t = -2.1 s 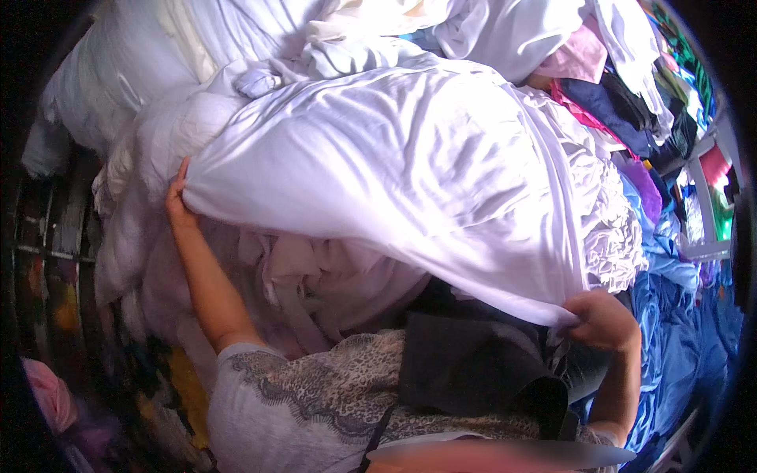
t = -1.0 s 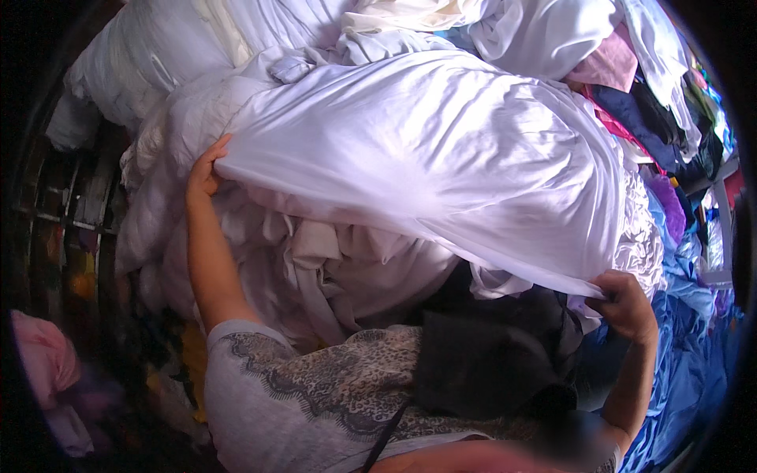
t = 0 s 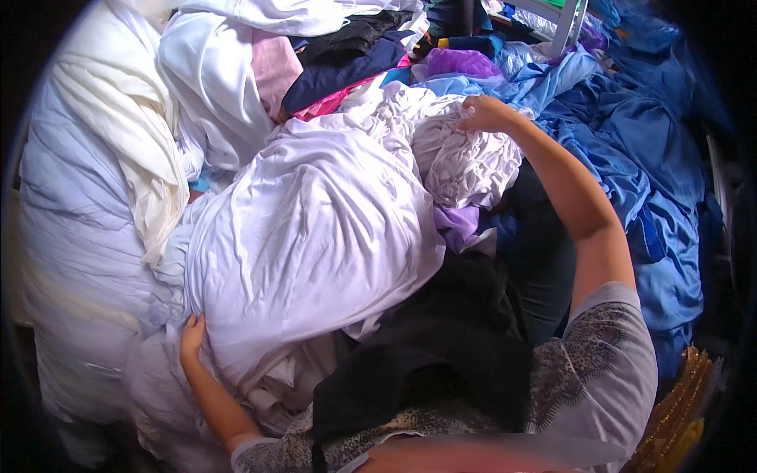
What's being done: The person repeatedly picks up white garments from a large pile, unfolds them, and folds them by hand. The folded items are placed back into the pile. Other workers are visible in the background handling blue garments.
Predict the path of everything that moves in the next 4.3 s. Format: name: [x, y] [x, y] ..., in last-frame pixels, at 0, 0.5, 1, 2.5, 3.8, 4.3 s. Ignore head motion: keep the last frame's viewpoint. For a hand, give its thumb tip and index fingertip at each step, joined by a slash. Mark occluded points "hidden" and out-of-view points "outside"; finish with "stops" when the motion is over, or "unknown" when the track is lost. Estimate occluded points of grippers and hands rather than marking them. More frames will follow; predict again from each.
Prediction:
white garment: [464, 160] [465, 152] [467, 149] [469, 145] [465, 145] [445, 51]
left hand: [203, 314]/[195, 311] [468, 424]/[588, 264] unknown
right hand: [460, 125]/[464, 109] [481, 107]/[482, 102] [478, 103]/[480, 98] [495, 140]/[497, 134] [504, 118]/[508, 119] outside

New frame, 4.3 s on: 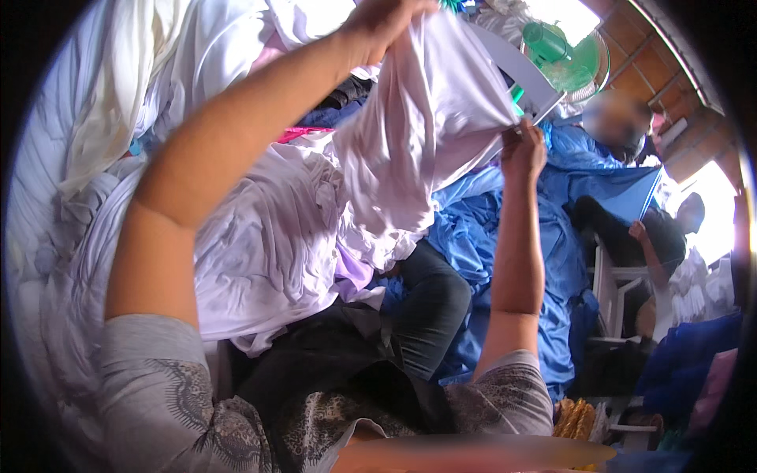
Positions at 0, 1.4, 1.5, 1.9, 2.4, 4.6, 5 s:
white garment: [408, 136] [420, 284] [419, 283] [424, 273] [462, 236] [352, 77] [349, 194]
left hand: outside/[437, 2] [410, 275]/[409, 264] [404, 263]/[407, 251] [397, 221]/[405, 221] [444, 108]/[438, 102] unknown
right hand: [527, 120]/[525, 121] [469, 274]/[481, 277] [476, 274]/[485, 276] [409, 307]/[419, 297] [538, 261]/[535, 257] [488, 180]/[492, 176] [431, 207]/[432, 204]

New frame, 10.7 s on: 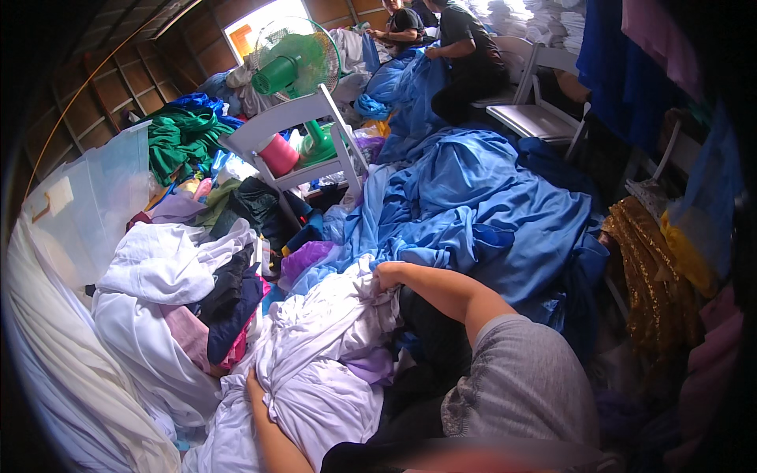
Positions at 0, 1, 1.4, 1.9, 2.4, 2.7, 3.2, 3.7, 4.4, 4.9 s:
right hand: [383, 292]/[376, 283] [383, 291]/[377, 282] [383, 292]/[378, 283] [383, 294]/[378, 284] [384, 293]/[379, 283] [383, 290]/[381, 280] [382, 283]/[375, 276] [370, 272]/[370, 266] [369, 263]/[368, 263] [371, 258]/[371, 257]

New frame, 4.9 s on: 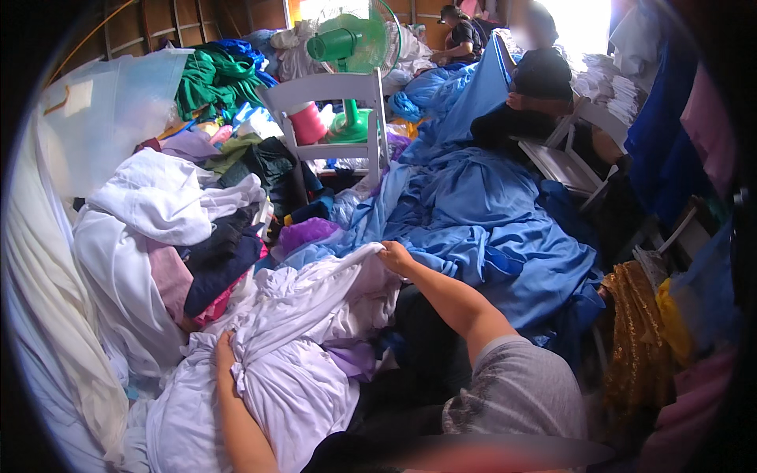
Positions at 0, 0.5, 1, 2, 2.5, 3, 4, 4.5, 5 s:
white garment: [311, 298] [310, 299] [312, 298] [309, 299] [310, 300] [310, 297] [315, 297] [240, 304] [220, 318]
left hand: [236, 341]/[237, 340] [239, 343]/[237, 339] [233, 341]/[237, 338] [236, 338]/[236, 339] [236, 336]/[239, 335] [236, 339]/[239, 337] [231, 332]/[224, 328] [97, 290]/[85, 284] unknown
right hand: [376, 251]/[375, 250] [378, 250]/[376, 249] [378, 249]/[378, 249] [378, 251]/[379, 249] [378, 248]/[380, 248] [379, 248]/[379, 247] [383, 242]/[383, 240] [396, 186]/[395, 182] [343, 164]/[343, 156]

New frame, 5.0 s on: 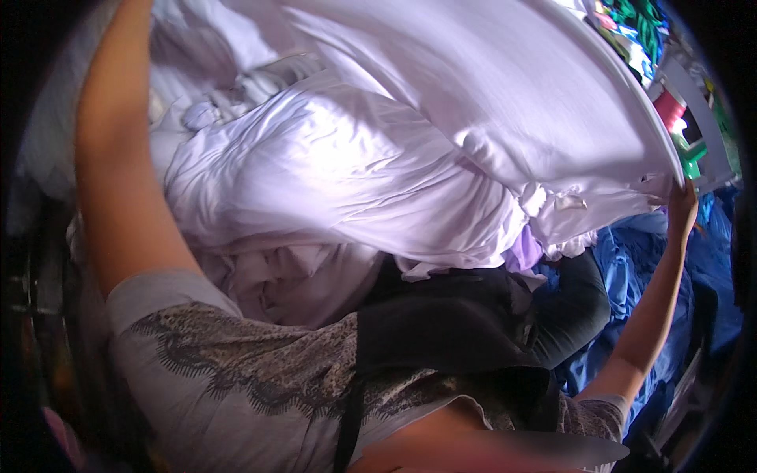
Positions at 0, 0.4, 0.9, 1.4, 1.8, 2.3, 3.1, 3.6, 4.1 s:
white garment: [485, 95] [425, 42] [323, 176] [376, 162] [487, 172] stops
white garment: hidden hidden hidden hidden [566, 213] [553, 208] [638, 226] [674, 249] [665, 203]
right hand: [678, 174]/[681, 169] [653, 50]/[650, 34] [555, 211]/[546, 192] [519, 269]/[514, 253] [554, 218]/[552, 207] [568, 206]/[575, 204] unknown

